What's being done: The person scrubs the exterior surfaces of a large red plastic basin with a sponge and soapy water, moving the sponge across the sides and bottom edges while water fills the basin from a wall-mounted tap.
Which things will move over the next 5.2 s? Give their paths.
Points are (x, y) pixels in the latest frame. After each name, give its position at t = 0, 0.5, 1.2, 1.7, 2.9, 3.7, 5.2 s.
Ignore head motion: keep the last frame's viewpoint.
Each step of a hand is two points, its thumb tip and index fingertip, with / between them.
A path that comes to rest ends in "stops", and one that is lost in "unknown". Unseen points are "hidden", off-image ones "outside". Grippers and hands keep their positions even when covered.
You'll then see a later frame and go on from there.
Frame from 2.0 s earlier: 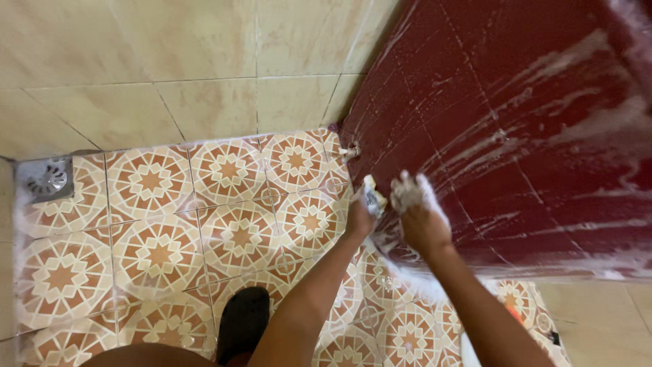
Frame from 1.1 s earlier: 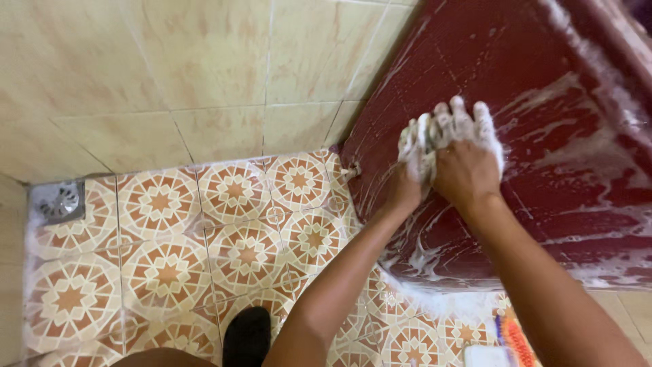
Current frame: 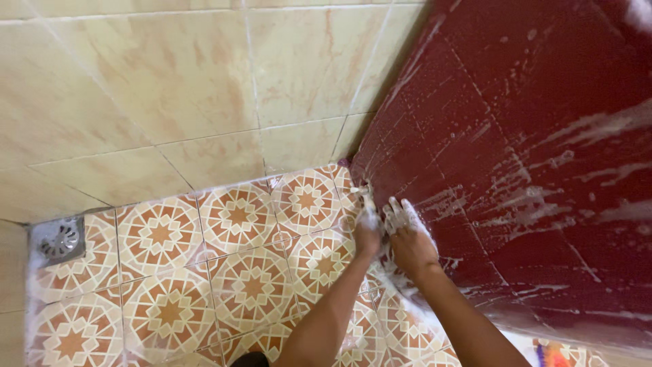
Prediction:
yellow and green sponge: (371, 212) (362, 200) (366, 207) (364, 205) (343, 188) (365, 202) (373, 262)
left hand: (378, 219)/(377, 216) (367, 202)/(365, 200) (370, 207)/(363, 200) (369, 208)/(369, 199) (347, 188)/(349, 184) (365, 190)/(365, 189) (369, 236)/(368, 238)
right hand: (395, 244)/(391, 218) (396, 249)/(391, 224) (394, 251)/(393, 240) (394, 257)/(395, 244) (395, 257)/(387, 236) (386, 257)/(382, 241) (369, 283)/(377, 258)

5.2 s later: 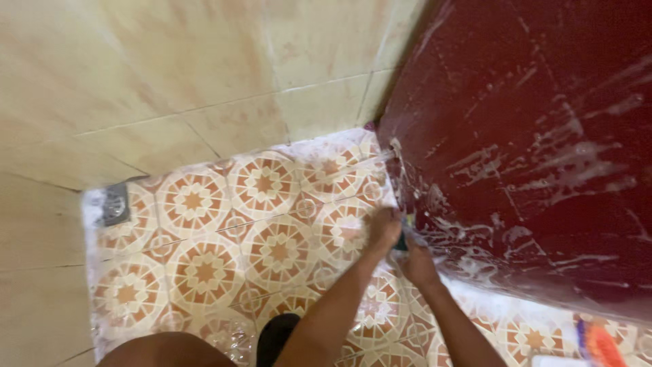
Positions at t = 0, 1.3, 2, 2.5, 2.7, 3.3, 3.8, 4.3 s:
yellow and green sponge: (402, 234) (391, 232) (395, 233) (397, 238) (398, 238) (397, 238) (395, 243) (437, 182)
left hand: (397, 209)/(397, 211) (391, 166)/(389, 159) (394, 163)/(394, 158) (391, 163)/(390, 157) (392, 164)/(391, 158) (394, 163)/(396, 161) (394, 165)/(394, 157) (408, 178)/(408, 164)
right hand: (399, 255)/(406, 231) (394, 245)/(402, 223) (396, 247)/(404, 225) (402, 251)/(409, 229) (402, 251)/(409, 229) (400, 249)/(408, 229) (400, 252)/(406, 233) (457, 217)/(440, 199)

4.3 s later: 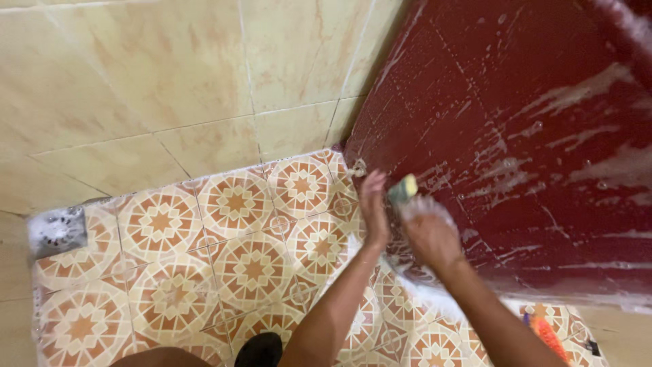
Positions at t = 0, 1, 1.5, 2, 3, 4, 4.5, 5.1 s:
yellow and green sponge: (403, 191) (398, 215) (391, 219) (396, 224) (411, 76) (394, 205) (435, 107) (393, 239)
left hand: (377, 187)/(376, 174) (360, 188)/(351, 178) (396, 234)/(380, 220) (359, 190)/(353, 179) (421, 85)/(416, 67) (398, 198)/(377, 186) (457, 86)/(440, 43) (405, 237)/(405, 215)
right hand: (421, 223)/(406, 206) (397, 241)/(395, 233) (394, 247)/(388, 235) (390, 246)/(382, 229) (416, 145)/(417, 101) (426, 243)/(412, 213) (426, 151)/(436, 95) (402, 274)/(390, 251)

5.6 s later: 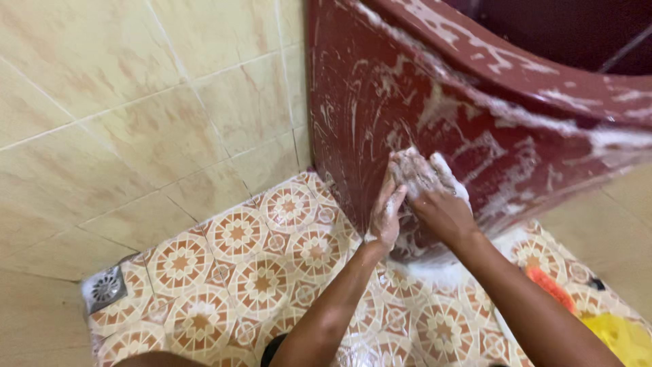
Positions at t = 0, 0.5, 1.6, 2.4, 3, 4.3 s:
yellow and green sponge: (407, 166) (424, 217) (463, 203) (561, 155) outside (514, 112)
left hand: (400, 189)/(394, 166) (425, 228)/(407, 211) (454, 219)/(455, 192) (511, 167)/(547, 137) (606, 85)/(651, 53) (502, 111)/(523, 73)
right hand: (422, 215)/(401, 176) (434, 233)/(417, 209) (439, 212)/(452, 194) (506, 156)/(579, 138) outside (537, 120)/(534, 77)

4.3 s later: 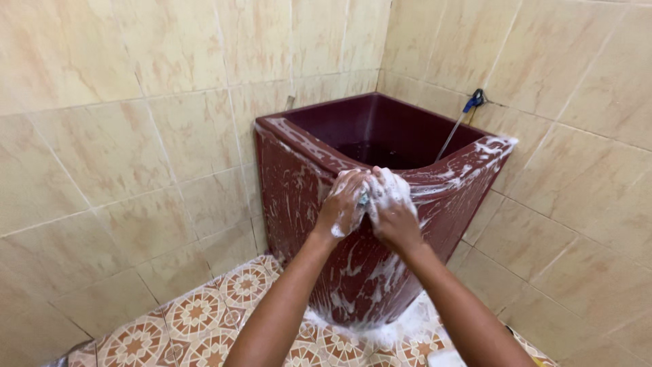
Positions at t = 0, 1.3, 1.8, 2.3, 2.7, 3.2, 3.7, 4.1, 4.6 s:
yellow and green sponge: (367, 196) (454, 169) (483, 162) (513, 151) (470, 224) (498, 164) (497, 186) (473, 220) (499, 210)
left hand: (364, 196)/(367, 175) (432, 197)/(441, 175) (442, 198)/(451, 181) (465, 190)/(469, 172) (459, 190)/(461, 170) (459, 183)/(462, 163) (458, 211)/(485, 194) (440, 254)/(453, 242) (451, 222)/(476, 202)
right hand: (377, 199)/(369, 177) (468, 166)/(461, 163) (486, 162)/(475, 159) (508, 150)/(506, 144) (468, 220)/(477, 216) (494, 161)/(492, 161) (493, 184)/(491, 180) (466, 216)/(477, 212) (493, 208)/(499, 210)

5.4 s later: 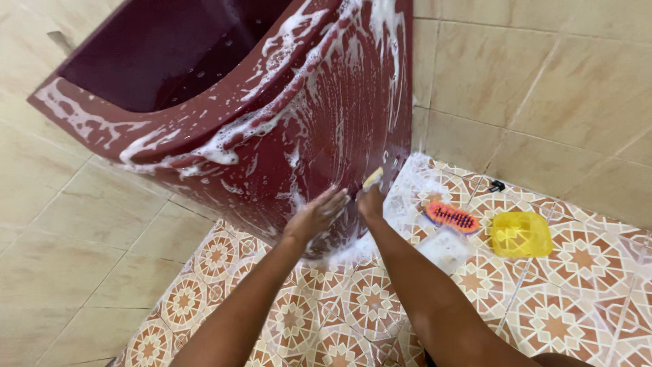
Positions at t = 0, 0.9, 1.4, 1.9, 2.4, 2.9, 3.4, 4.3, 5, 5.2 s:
yellow and green sponge: (373, 179) (307, 225) (322, 241) (250, 197) (323, 239) (330, 245) (287, 221) (314, 249) (170, 159) (173, 184)
left hand: (319, 226)/(348, 205) (289, 256)/(272, 231) (326, 249)/(317, 240) (245, 200)/(223, 189) (287, 242)/(290, 243) (325, 242)/(325, 248) (289, 216)/(277, 225) (310, 244)/(313, 245) (175, 170)/(169, 164) (199, 202)/(175, 188)
right hand: (361, 184)/(371, 179) (327, 234)/(297, 225) (345, 250)/(340, 249) (275, 192)/(275, 184) (347, 228)/(352, 215) (340, 242)/(336, 241) (303, 223)/(302, 221) (329, 245)/(328, 243) (263, 245)/(259, 233) (208, 235)/(190, 227)

